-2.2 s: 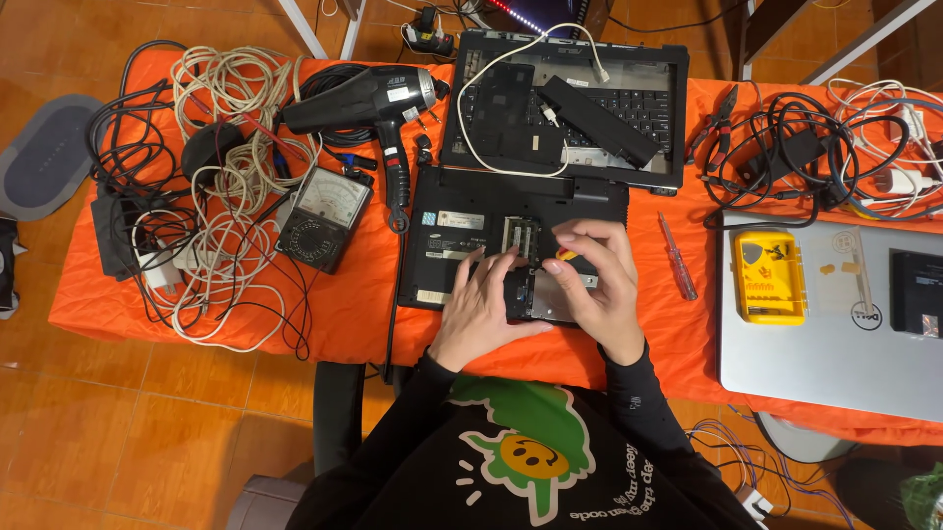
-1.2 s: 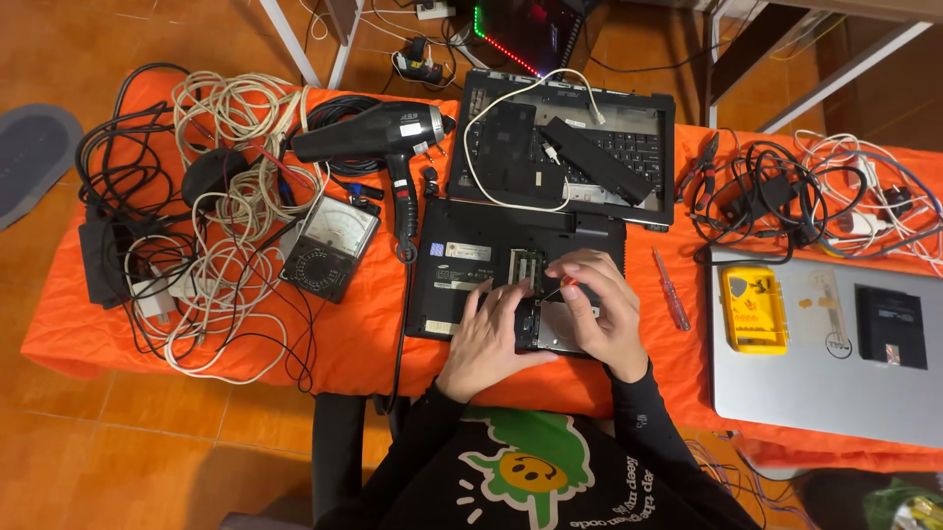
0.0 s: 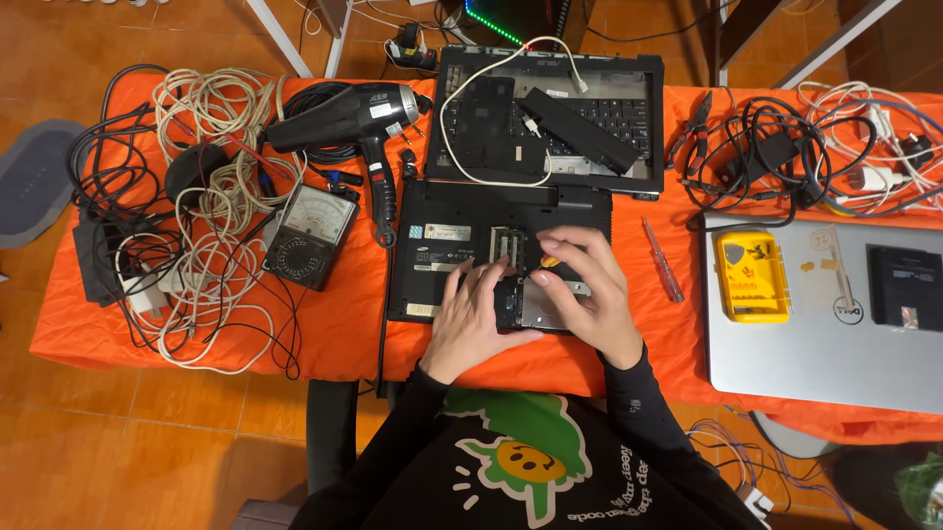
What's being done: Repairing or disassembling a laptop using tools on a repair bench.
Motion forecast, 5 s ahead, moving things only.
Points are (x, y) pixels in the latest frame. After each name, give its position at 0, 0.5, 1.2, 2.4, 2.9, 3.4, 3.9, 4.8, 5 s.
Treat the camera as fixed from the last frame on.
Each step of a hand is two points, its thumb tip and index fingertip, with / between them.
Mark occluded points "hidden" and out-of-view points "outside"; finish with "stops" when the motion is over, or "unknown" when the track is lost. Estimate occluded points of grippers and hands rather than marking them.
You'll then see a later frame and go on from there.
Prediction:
yellow and red handled screwdriver: (547, 262) (552, 264) (564, 246) (756, 267) (864, 326) (886, 347) (893, 344) (873, 341) (876, 344)
left hand: (538, 337)/(502, 257) (539, 338)/(502, 256) (543, 333)/(499, 252) (536, 334)/(494, 253) (535, 334)/(496, 254) (539, 328)/(500, 249) (547, 316)/(508, 245) stops
right hand: (540, 271)/(546, 241) (544, 271)/(554, 239) (563, 252)/(576, 214) (785, 267)/(831, 264) (924, 354)/(938, 350) outside outside (929, 355)/outside (936, 361)/outside

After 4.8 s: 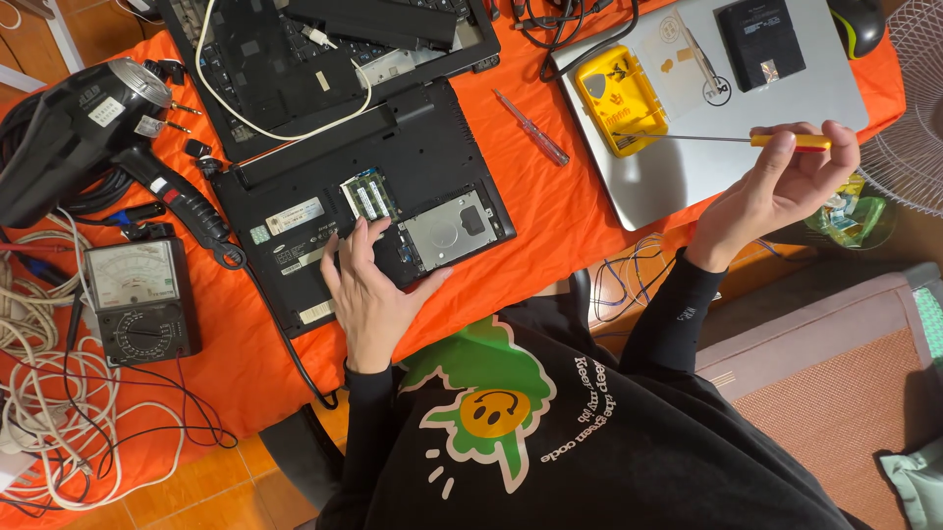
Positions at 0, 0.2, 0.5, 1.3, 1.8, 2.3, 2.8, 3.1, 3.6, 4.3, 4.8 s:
yellow and red handled screwdriver: (740, 140) (743, 140) (759, 155) (552, 190) (520, 196) (481, 214) (465, 220) (461, 224) (456, 233) (454, 236) (453, 223)
left hand: (445, 263)/(362, 220) (446, 264)/(361, 220) (446, 275)/(358, 227) (449, 289)/(359, 234) (449, 286)/(359, 232) (450, 278)/(359, 225) (451, 279)/(360, 226) (449, 282)/(362, 227) (449, 284)/(363, 230) (449, 285)/(363, 229) (445, 273)/(357, 218)
right hand: (788, 133)/(821, 129) (794, 135)/(827, 132) (795, 144)/(837, 140) (582, 173)/(612, 152) (543, 183)/(571, 154) (498, 205)/(516, 161) (479, 215)/(488, 179) (472, 220)/(477, 183) (466, 229)/(467, 194) (459, 235)/(458, 202) (460, 217)/(464, 181)

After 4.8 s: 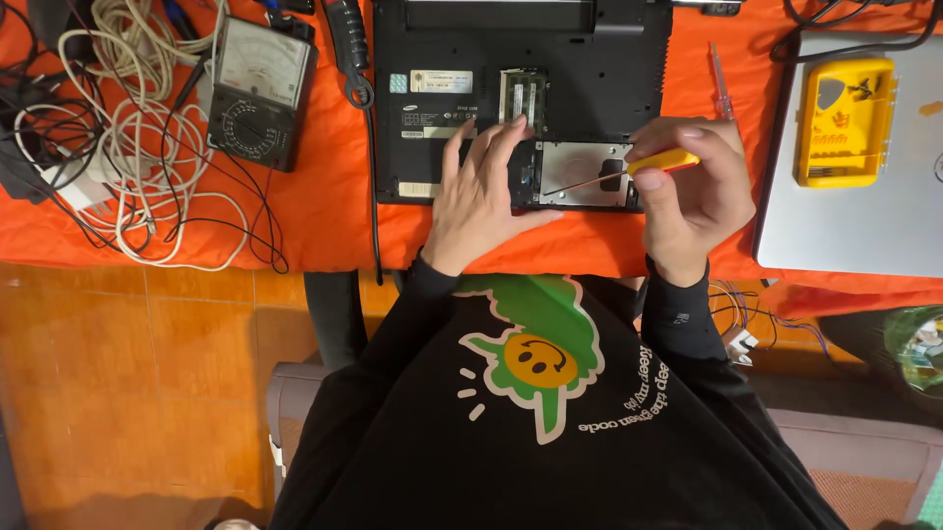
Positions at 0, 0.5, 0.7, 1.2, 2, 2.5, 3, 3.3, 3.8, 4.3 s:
yellow and red handled screwdriver: (631, 171) (619, 170) (620, 171) (562, 209) (551, 206) (557, 204) (561, 200) (569, 195) (570, 206) (568, 206)
left hand: (558, 216)/(515, 118) (559, 217)/(516, 120) (559, 218)/(515, 122) (563, 221)/(522, 138) (552, 219)/(530, 150) (553, 219)/(523, 145) (552, 219)/(523, 142) (557, 221)/(519, 135) stops
right hand: (641, 168)/(678, 131) (624, 172)/(660, 134) (625, 174)/(661, 135) (547, 225)/(563, 196) (527, 223)/(533, 210) (532, 231)/(540, 215) (543, 221)/(553, 206) (555, 215)/(560, 201) (551, 214)/(568, 203) (563, 214)/(572, 195)

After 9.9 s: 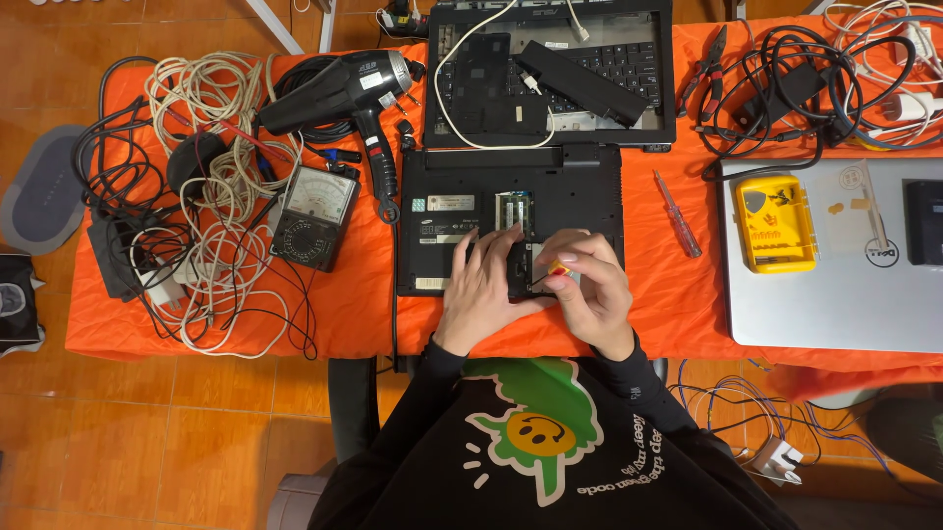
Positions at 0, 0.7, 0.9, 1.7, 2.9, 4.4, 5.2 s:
left hand: (552, 304)/(512, 229) (551, 303)/(513, 230) (551, 304)/(512, 231) (550, 304)/(513, 232) (509, 321)/(491, 287) (500, 310)/(469, 264) (555, 298)/(527, 238)

